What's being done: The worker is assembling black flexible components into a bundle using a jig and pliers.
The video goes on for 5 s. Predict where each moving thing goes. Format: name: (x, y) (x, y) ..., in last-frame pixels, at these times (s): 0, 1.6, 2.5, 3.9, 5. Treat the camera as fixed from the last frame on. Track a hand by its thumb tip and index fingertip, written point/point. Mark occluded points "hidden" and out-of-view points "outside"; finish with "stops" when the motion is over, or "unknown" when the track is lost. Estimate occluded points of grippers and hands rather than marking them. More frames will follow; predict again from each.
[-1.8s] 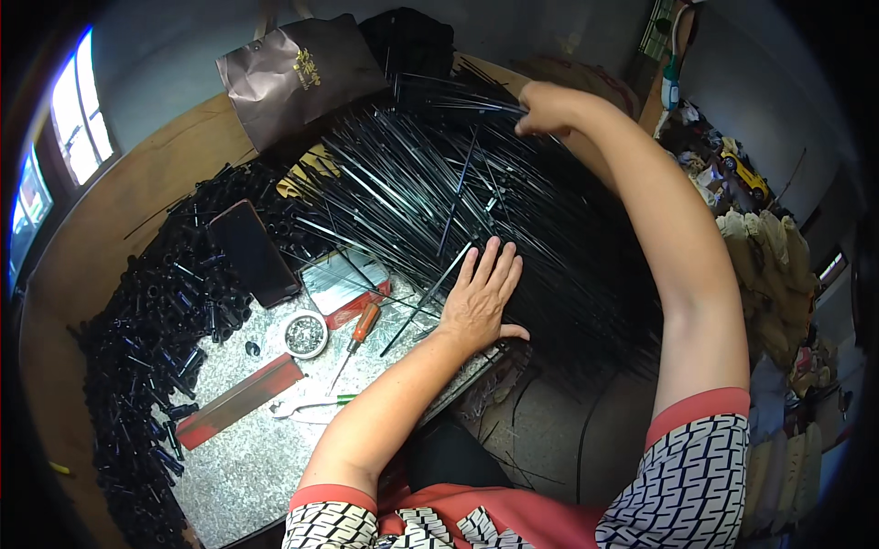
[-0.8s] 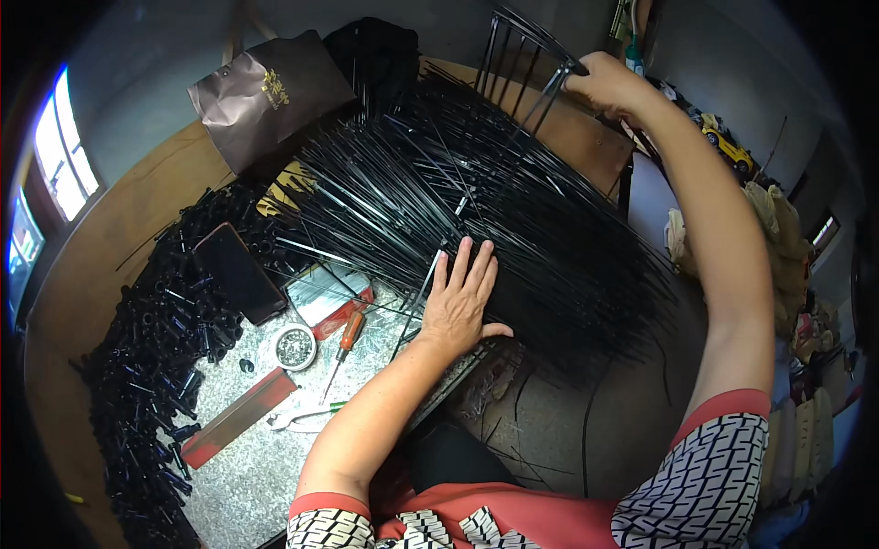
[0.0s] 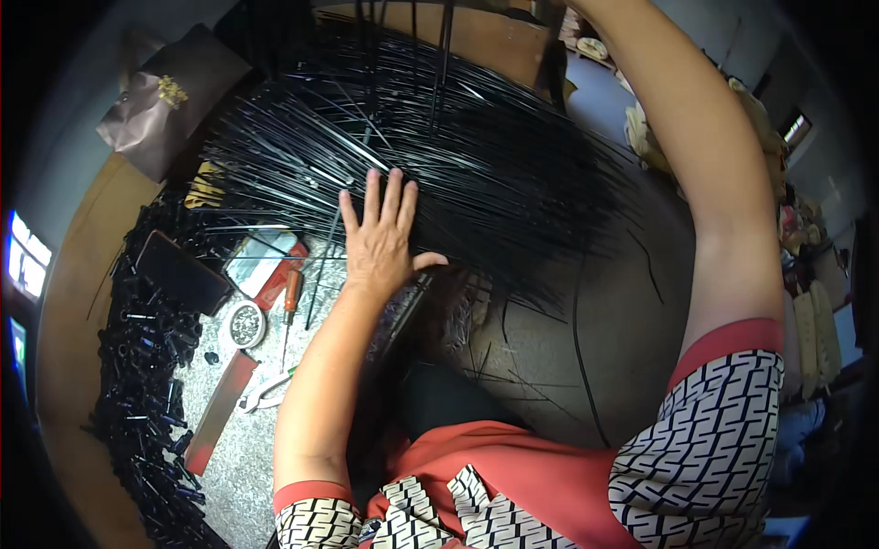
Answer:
bundle of black umbrella ribs: (412, 21) (519, 6) (514, 9) outside outside
left hand: (445, 259)/(410, 182) (438, 194)/(393, 147) (403, 229)/(365, 145) (361, 146)/(320, 120) (240, 167)/(215, 158)
right hand: outside (563, 26)/(575, 33) (561, 24)/(567, 29) outside outside

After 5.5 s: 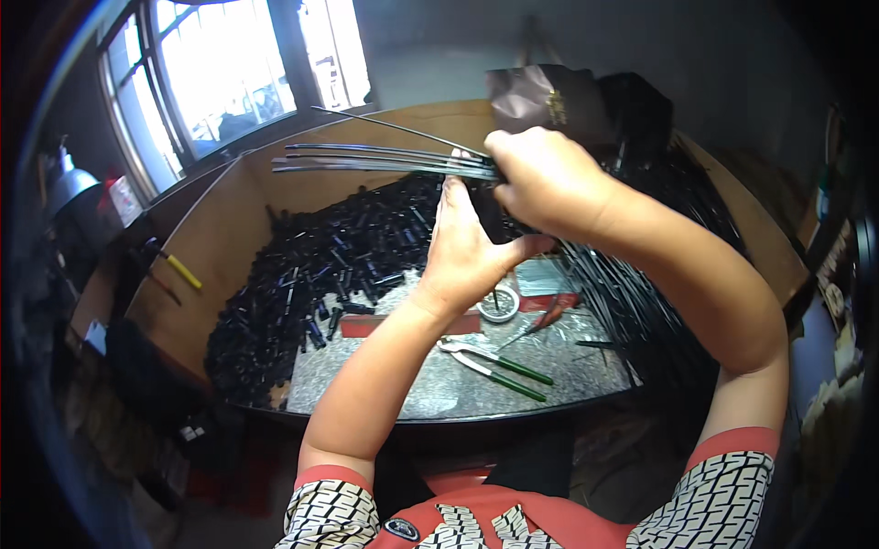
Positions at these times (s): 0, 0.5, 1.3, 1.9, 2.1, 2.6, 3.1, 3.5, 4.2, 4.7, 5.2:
bundle of black umbrella ribs: (446, 163) (360, 236) (299, 348) (307, 374) (308, 378) (302, 383) (300, 371) (343, 318) (378, 289) (400, 325) (426, 385)
left hand: (540, 237)/(456, 160) (377, 221)/(378, 213) (303, 315)/(307, 307) (288, 329)/(297, 315) (293, 332)/(301, 320) (301, 348)/(305, 339) (308, 343)/(310, 333) (375, 309)/(375, 293) (408, 278)/(408, 264) (411, 327)/(418, 309) (427, 460)/(438, 399)
right hand: (504, 182)/(507, 160) (449, 361)/(459, 332) (621, 364)/(638, 363) (678, 370)/(685, 380) (683, 368)/(690, 375) (641, 254)/(648, 256) (641, 227)/(646, 227) (509, 238)/(517, 229) (417, 393)/(414, 377) (442, 438)/(450, 445) (455, 452)/(463, 445)

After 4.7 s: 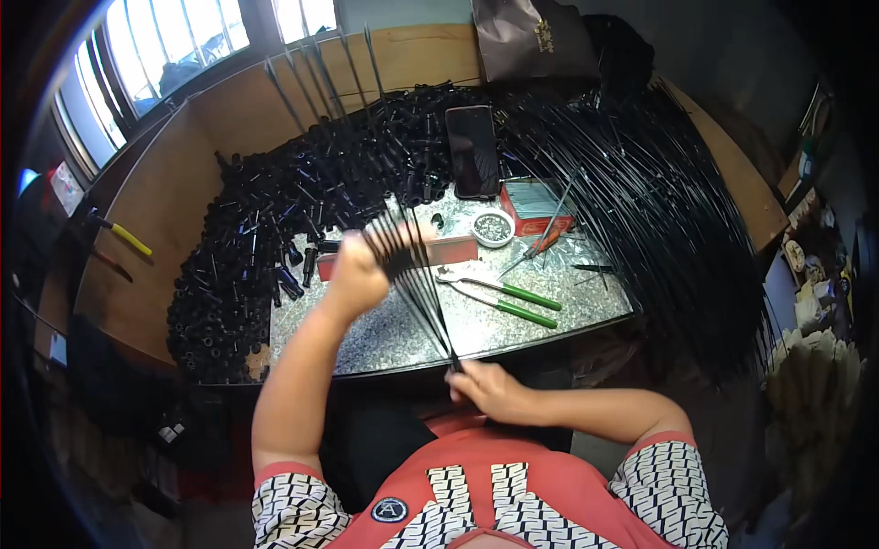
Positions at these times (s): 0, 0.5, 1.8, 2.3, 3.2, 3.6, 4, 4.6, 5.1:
bundle of black umbrella ribs: (398, 254) (418, 323) (421, 345) (418, 338) (420, 326) (421, 318) stops
left hand: (418, 252)/(427, 230) (438, 406)/(443, 336) (440, 377)/(424, 323) (440, 376)/(424, 321) (444, 378)/(446, 318) (449, 380)/(446, 322) (453, 375)/(443, 322) (449, 375)/(441, 317) (449, 375)/(435, 312)
right hand: (453, 379)/(459, 386) (452, 392)/(458, 384) (456, 376)/(457, 369) (455, 371)/(459, 366) (450, 377)/(444, 365) (449, 383)/(440, 368) (536, 220)/(538, 217) (542, 202)/(541, 204) (458, 229)/(440, 218)

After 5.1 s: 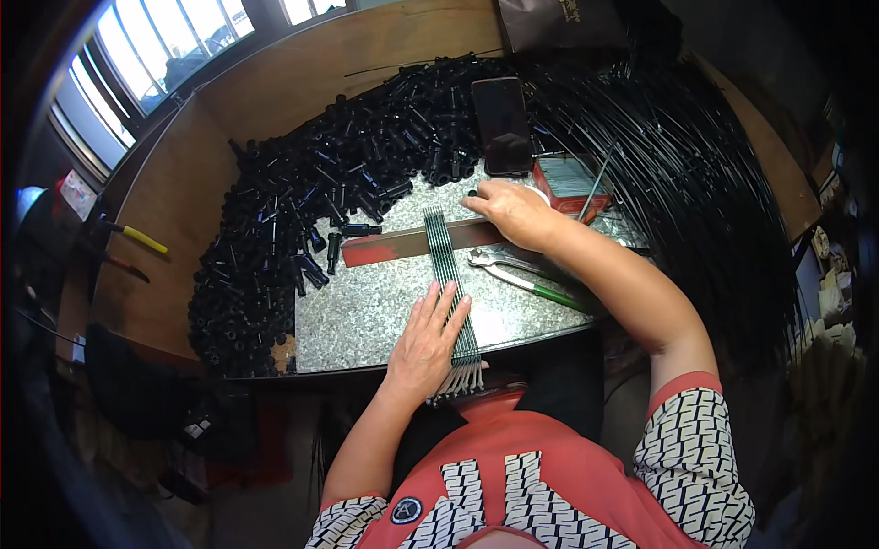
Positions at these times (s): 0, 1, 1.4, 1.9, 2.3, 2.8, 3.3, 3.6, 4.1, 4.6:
right hand: (488, 210)/(468, 199) (474, 219)/(459, 207) (469, 219)/(455, 208) (482, 211)/(481, 207) (470, 212)/(467, 208) (515, 181)/(514, 177) (582, 181)/(584, 185) (549, 171)/(545, 166) (473, 212)/(463, 204) (472, 211)/(464, 203)

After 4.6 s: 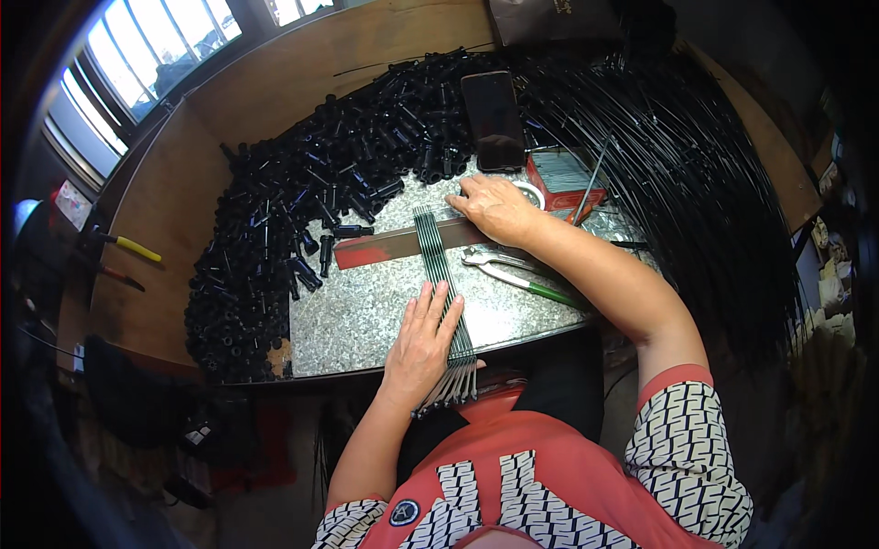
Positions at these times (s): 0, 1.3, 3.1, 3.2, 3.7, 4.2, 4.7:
right hand: (465, 208)/(457, 200) (462, 210)/(448, 202) (456, 208)/(455, 205) (455, 207)/(455, 205) (444, 200)/(449, 201) (439, 209)/(439, 208) (452, 209)/(451, 210)

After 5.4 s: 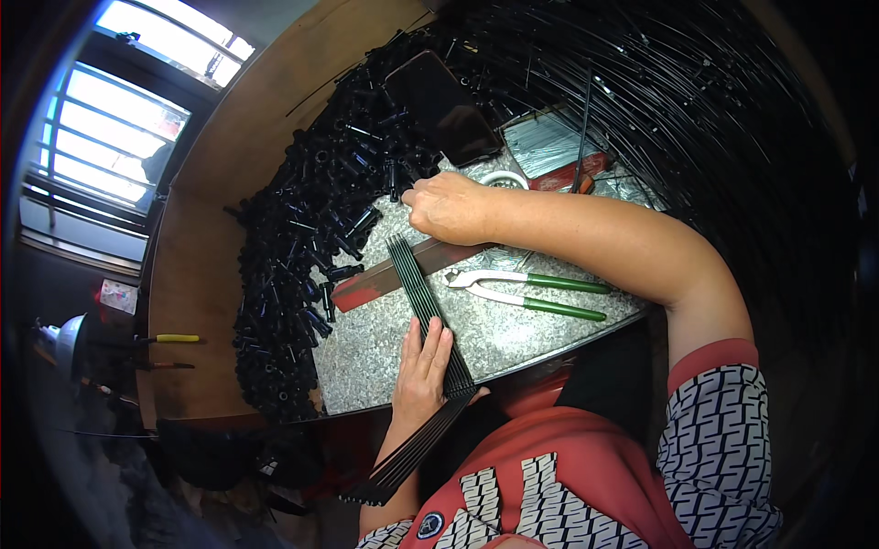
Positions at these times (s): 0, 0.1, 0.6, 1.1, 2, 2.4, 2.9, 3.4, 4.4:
bundle of black umbrella ribs: hidden hidden hidden (435, 329) (438, 328) (443, 327) (441, 326) (365, 410) (365, 414)
right hand: (424, 221)/(429, 218) (429, 221)/(434, 218) (430, 223)/(436, 220) (429, 224)/(435, 221) (423, 222)/(406, 216) (540, 146)/(541, 146) (550, 140)/(556, 134) (510, 128)/(511, 125) (453, 417)/(388, 433)

